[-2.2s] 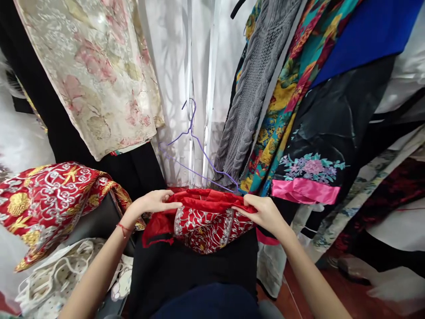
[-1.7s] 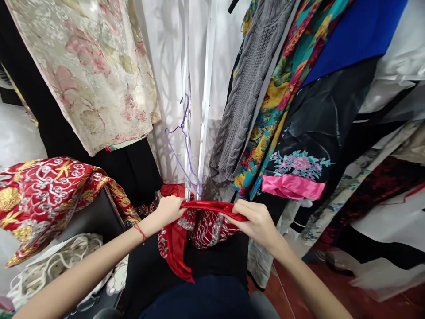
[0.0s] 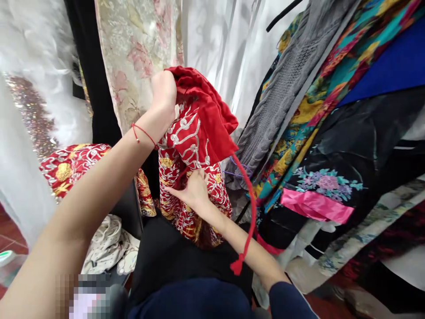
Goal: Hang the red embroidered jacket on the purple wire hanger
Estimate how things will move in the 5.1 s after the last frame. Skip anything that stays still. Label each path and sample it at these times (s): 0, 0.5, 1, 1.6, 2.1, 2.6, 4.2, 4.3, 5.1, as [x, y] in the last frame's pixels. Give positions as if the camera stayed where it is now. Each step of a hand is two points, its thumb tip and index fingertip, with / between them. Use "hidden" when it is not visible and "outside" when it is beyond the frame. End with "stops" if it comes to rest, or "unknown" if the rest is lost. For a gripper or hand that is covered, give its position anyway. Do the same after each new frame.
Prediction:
red embroidered garment with drawstring: [194, 151] [144, 154] [129, 169] [64, 193] [86, 182] [78, 188] [158, 193] [161, 198] [208, 204]
right hand: [167, 189]/[189, 167] [173, 168]/[172, 152] [154, 146]/[153, 140] [85, 172]/[81, 168] [83, 203]/[82, 202] [74, 201]/[79, 201] [204, 159]/[200, 159] [205, 164]/[201, 162] [254, 194]/[257, 192]

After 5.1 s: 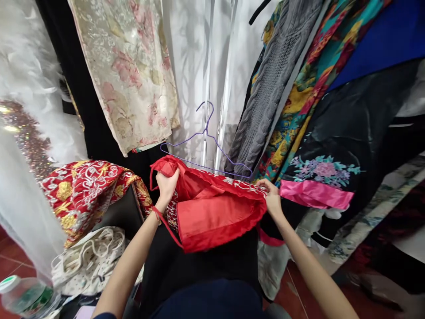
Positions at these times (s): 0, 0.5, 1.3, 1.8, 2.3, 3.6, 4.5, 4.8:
red embroidered garment with drawstring: [209, 204] [202, 202] [207, 202] [206, 202] [212, 208] [212, 202] [201, 196] [203, 199]
right hand: [255, 189]/[257, 187] [233, 211]/[216, 217] [255, 206]/[259, 198] [257, 187]/[249, 187] [256, 188]/[247, 189] [222, 155]/[222, 160] [228, 160]/[228, 164] [231, 159]/[231, 163]

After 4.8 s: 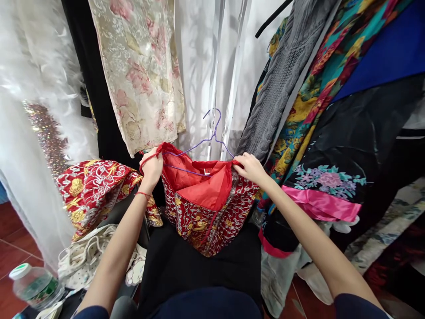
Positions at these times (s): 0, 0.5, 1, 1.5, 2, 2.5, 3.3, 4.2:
red embroidered garment with drawstring: [205, 204] [209, 204] [209, 203] [210, 205] [209, 202] [210, 203] [211, 202] [214, 202]
left hand: [160, 151]/[161, 152] [171, 168]/[170, 163] [175, 172]/[174, 161] [176, 172]/[179, 166] [181, 163]/[182, 165] [183, 159]/[190, 156] [184, 193]/[182, 192] [192, 192]/[190, 195]
right hand: [234, 166]/[234, 169] [241, 173]/[235, 165] [236, 183]/[227, 173] [219, 197]/[208, 194] [186, 166]/[186, 162] [184, 169]/[185, 156] [189, 156]/[184, 154] [189, 156]/[185, 154]

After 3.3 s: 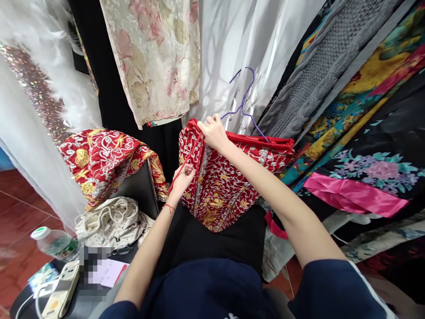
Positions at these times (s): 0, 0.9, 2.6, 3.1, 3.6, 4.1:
left hand: [195, 170]/[192, 169] [203, 170]/[200, 173] [202, 163]/[202, 166] [204, 161]/[203, 162] [204, 157]/[203, 158] [202, 152]/[201, 154]

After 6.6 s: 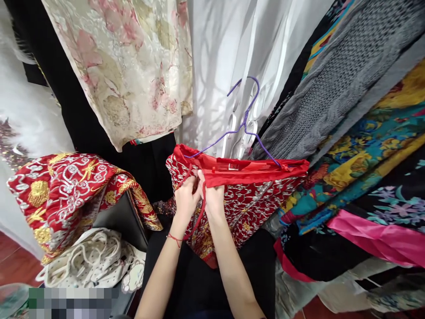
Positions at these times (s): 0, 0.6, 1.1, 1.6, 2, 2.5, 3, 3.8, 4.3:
red embroidered garment with drawstring: [232, 202] [230, 198] [232, 198] [233, 194] stops
left hand: [198, 184]/[198, 181] [182, 180]/[172, 175] [194, 196]/[196, 195] [191, 207]/[194, 203] [184, 204]/[185, 201] [184, 192]/[189, 191] [195, 179]/[196, 175] [183, 185]/[184, 180] [178, 192]/[176, 193]
right hand: [198, 170]/[198, 176] [198, 175]/[192, 179] [192, 185]/[190, 183] [190, 180]/[196, 177] [190, 184]/[189, 188] [195, 186]/[186, 189] [200, 187]/[194, 186] [193, 189]/[191, 196] [199, 187]/[191, 191]

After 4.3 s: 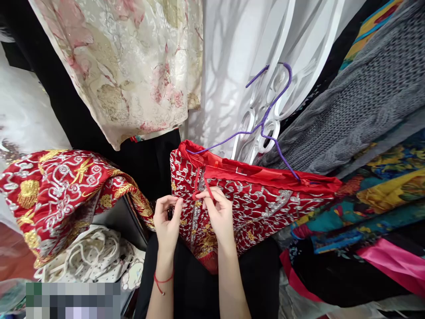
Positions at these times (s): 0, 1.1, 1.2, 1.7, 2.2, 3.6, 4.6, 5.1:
left hand: [180, 200]/[178, 200] [200, 200]/[201, 200] [201, 197]/[202, 203] [175, 170]/[191, 183] [199, 166]/[201, 165] [192, 167]/[195, 171] [191, 157]/[188, 159] [179, 159]/[178, 158]
right hand: [204, 195]/[195, 200] [211, 197]/[207, 189] [214, 196]/[207, 190] [219, 188]/[215, 191] [202, 162]/[203, 168] [214, 178]/[209, 175] [225, 162]/[220, 163] [238, 170]/[233, 169]

